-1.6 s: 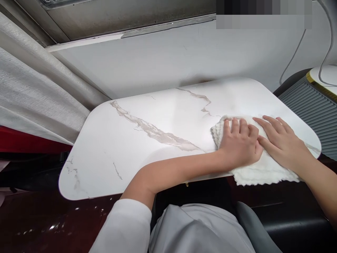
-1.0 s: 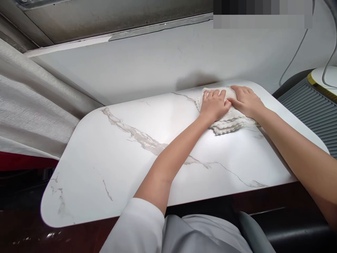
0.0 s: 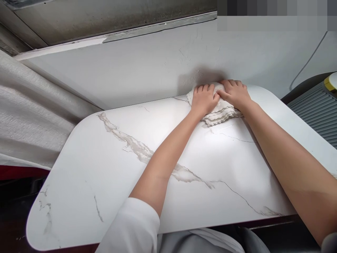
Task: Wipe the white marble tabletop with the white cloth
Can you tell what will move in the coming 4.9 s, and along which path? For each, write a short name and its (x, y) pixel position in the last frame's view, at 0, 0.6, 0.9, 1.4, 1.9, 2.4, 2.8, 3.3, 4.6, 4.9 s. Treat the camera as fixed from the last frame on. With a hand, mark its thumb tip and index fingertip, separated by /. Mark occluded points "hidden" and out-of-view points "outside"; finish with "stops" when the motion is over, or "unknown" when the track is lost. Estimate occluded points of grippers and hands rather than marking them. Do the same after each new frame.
white cloth with scalloped edges: (216, 104) (217, 129) (230, 160) (228, 200) (207, 186) (191, 129) (185, 115) (173, 110) (168, 189) (152, 213)
left hand: (216, 92)/(215, 90) (219, 118)/(214, 108) (236, 150)/(227, 132) (233, 190)/(225, 162) (207, 173)/(204, 151) (190, 119)/(191, 111) (181, 103)/(183, 99) (167, 97)/(165, 93) (159, 176)/(165, 157) (149, 191)/(154, 173)
right hand: (217, 90)/(217, 84) (221, 114)/(219, 103) (236, 142)/(234, 125) (233, 181)/(233, 155) (209, 165)/(208, 144) (194, 117)/(194, 107) (186, 103)/(187, 96) (173, 98)/(176, 92) (168, 182)/(170, 153) (154, 211)/(147, 181)

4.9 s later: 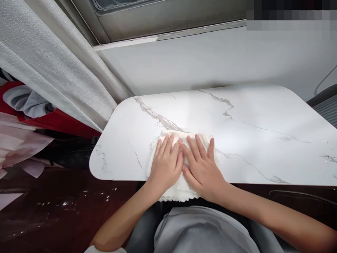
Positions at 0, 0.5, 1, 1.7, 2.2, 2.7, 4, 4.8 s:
white cloth with scalloped edges: (180, 167) (166, 142) (175, 109) (176, 102) (166, 103) (164, 118) (149, 124) (149, 104)
left hand: (178, 151)/(180, 142) (163, 130)/(163, 121) (172, 97)/(173, 94) (172, 90)/(173, 89) (162, 91)/(163, 90) (160, 107)/(162, 103) (147, 113)/(150, 109) (145, 94)/(147, 91)
right hand: (182, 165)/(178, 144) (166, 132)/(164, 121) (181, 97)/(179, 94) (178, 91)/(179, 89) (168, 92)/(170, 89) (168, 110)/(170, 102) (151, 121)/(153, 108) (151, 99)/(154, 92)

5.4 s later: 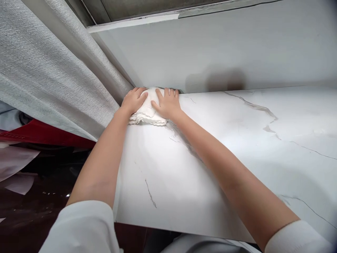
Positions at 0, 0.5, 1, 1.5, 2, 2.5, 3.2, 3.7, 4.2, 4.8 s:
white cloth with scalloped edges: (149, 107) (137, 117) (128, 145) (117, 180) (124, 172) (138, 129) (154, 106) (162, 113) (156, 157) (179, 197)
left hand: (146, 93)/(149, 91) (134, 103)/(137, 98) (126, 125)/(132, 117) (114, 156)/(121, 142) (116, 152)/(122, 139) (132, 113)/(136, 109) (148, 92)/(151, 92) (158, 99)/(160, 95) (152, 141)/(152, 129) (170, 178)/(169, 156)
right hand: (152, 101)/(157, 90) (140, 116)/(146, 100) (132, 144)/(140, 123) (118, 189)/(126, 155) (110, 178)/(119, 149) (135, 118)/(137, 112) (153, 95)/(154, 92) (163, 104)/(165, 98) (157, 150)/(158, 134) (177, 193)/(172, 165)

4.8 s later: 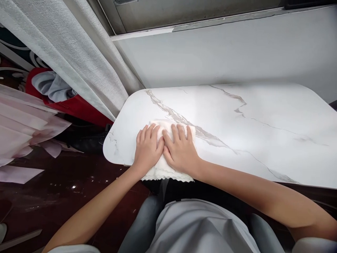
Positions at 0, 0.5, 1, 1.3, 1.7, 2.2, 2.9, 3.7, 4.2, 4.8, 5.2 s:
white cloth with scalloped edges: (167, 151) (181, 149) (183, 107) (186, 97) (194, 95) (209, 100) (220, 136) (252, 148) (234, 104) (243, 96) (254, 107)
left hand: (162, 138)/(162, 126) (180, 133)/(182, 122) (181, 95)/(181, 93) (183, 85)/(183, 83) (189, 82)/(187, 83) (207, 88)/(203, 83) (221, 127)/(217, 113) (257, 138)/(253, 122) (235, 91)/(233, 87) (250, 84)/(243, 82) (264, 96)/(259, 90)
right hand: (165, 146)/(164, 131) (182, 143)/(180, 128) (184, 100)/(182, 95) (187, 89)/(185, 85) (195, 86)/(191, 83) (214, 90)/(208, 85) (224, 124)/(220, 111) (256, 131)/(246, 119) (241, 88)/(236, 85) (254, 81)/(248, 79) (269, 93)/(261, 88)

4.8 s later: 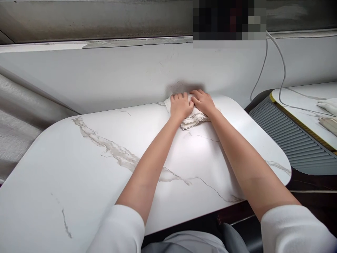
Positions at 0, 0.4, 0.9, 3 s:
white cloth with scalloped edges: (190, 111) (200, 121) (214, 161) (221, 110)
left hand: (190, 100)/(186, 97) (203, 111)/(199, 105) (218, 150)/(211, 133) (223, 100)/(222, 97)
right hand: (193, 97)/(189, 94) (206, 108)/(201, 103) (219, 143)/(211, 132) (224, 98)/(222, 93)

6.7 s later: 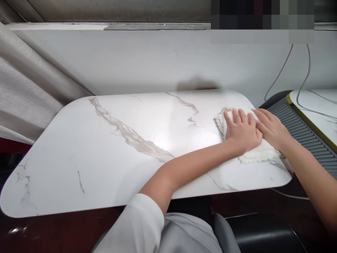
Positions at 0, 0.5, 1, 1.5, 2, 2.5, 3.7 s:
white cloth with scalloped edges: (247, 136) (245, 179) (225, 145) (218, 110) (206, 103) (202, 104) (191, 165)
left hand: (257, 127)/(248, 113) (253, 181)/(250, 154) (231, 138)/(229, 124) (221, 102)/(220, 97) (208, 94)/(209, 90) (202, 95)/(203, 90) (192, 157)/(196, 139)
right hand: (256, 122)/(247, 114) (253, 168)/(248, 147) (231, 129)/(227, 120) (223, 98)/(224, 93) (211, 91)/(217, 86) (206, 91)/(209, 88) (197, 153)/(195, 135)

